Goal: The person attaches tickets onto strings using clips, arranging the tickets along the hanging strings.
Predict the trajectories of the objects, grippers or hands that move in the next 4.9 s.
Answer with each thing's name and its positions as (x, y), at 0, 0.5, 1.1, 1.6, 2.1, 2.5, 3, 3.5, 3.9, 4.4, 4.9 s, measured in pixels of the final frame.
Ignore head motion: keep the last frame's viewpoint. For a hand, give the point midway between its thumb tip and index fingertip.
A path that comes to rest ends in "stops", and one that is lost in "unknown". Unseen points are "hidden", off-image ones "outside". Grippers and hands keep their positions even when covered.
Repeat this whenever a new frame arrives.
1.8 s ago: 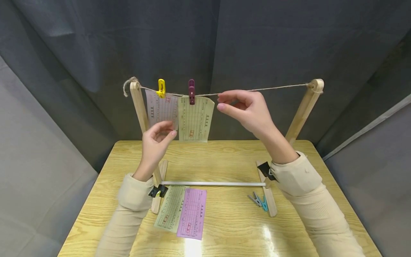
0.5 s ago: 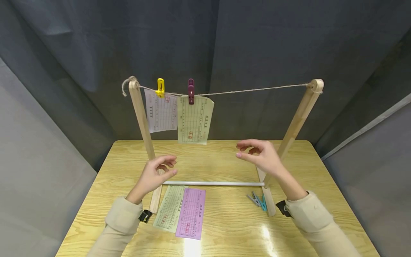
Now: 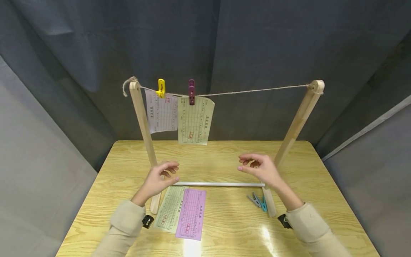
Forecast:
grey clothespin: (254, 200) (254, 200) (254, 200) (254, 200) (254, 200) (254, 200) (254, 197) (254, 196) (254, 195) (255, 194) (255, 191)
left hand: (186, 171) (189, 177) (190, 182) (191, 186) (191, 190) (190, 192) (191, 193) (189, 195) (189, 194) (188, 191) (190, 190)
right hand: (244, 162) (248, 172) (255, 182) (261, 188) (260, 193) (258, 195) (256, 196) (257, 194) (258, 192) (259, 191) (259, 187)

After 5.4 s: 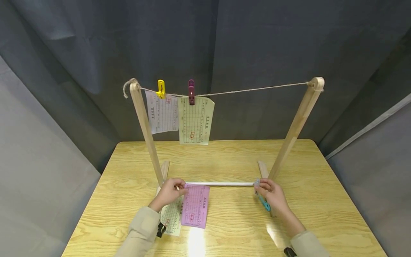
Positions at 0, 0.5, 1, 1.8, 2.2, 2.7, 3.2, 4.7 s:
purple paper ticket: (195, 206) (199, 200) (203, 192) (208, 187) (211, 183) (215, 175) (218, 166) (229, 134)
grey clothespin: (257, 186) (256, 181) (255, 178) (255, 170) (255, 165) (258, 155) (262, 143) (267, 98)
left hand: (194, 188) (197, 187) (200, 183) (203, 176) (204, 172) (207, 163) (209, 153) (218, 120)
right hand: (260, 182) (259, 175) (257, 173) (258, 166) (258, 163) (259, 156) (264, 142) (269, 96)

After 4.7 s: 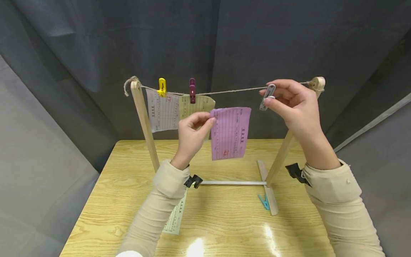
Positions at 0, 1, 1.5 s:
purple paper ticket: (230, 133) (229, 124) (229, 123)
grey clothespin: (268, 97) (243, 74) (236, 80)
left hand: (219, 119) (218, 108) (218, 106)
right hand: (270, 95) (247, 71) (239, 74)

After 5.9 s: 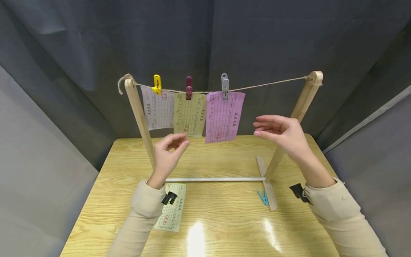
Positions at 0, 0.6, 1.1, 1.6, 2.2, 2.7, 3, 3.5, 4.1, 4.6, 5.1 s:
left hand: (194, 139) (189, 152) (185, 164) (182, 173) (176, 181) (178, 187) (180, 191) (181, 187) (181, 189) (181, 193) (181, 193)
right hand: (261, 127) (260, 146) (260, 159) (264, 166) (270, 178) (269, 188) (269, 192) (266, 193) stops

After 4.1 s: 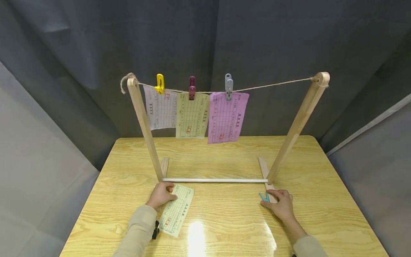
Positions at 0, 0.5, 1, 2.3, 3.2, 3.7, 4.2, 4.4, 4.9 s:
pale green paper ticket: (176, 210) (176, 210) (176, 210) (175, 206) (183, 197) (192, 191) (201, 187) (206, 184) (218, 180)
blue clothespin: (265, 198) (263, 199) (262, 198) (266, 196) (267, 193) (268, 184) (271, 175) (272, 169) (273, 155)
left hand: (182, 189) (183, 193) (182, 193) (183, 188) (189, 181) (196, 176) (202, 173) (206, 171) (216, 167)
right hand: (269, 194) (267, 196) (267, 195) (271, 188) (270, 181) (272, 174) (274, 166) (275, 161) (275, 149)

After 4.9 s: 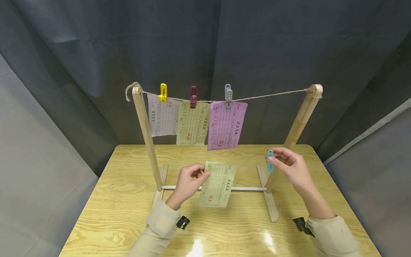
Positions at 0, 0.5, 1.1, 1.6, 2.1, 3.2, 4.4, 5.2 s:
pale green paper ticket: (218, 184) (226, 177) (236, 163) (243, 150) (257, 137) (263, 126) stops
blue clothespin: (270, 161) (272, 150) (278, 132) (285, 109) (284, 86) (268, 79) (264, 91) (264, 93)
left hand: (215, 172) (222, 165) (229, 151) (235, 137) (247, 125) (254, 114) stops
right hand: (273, 155) (274, 144) (281, 127) (289, 105) (288, 82) (272, 72) (265, 86) (281, 93)

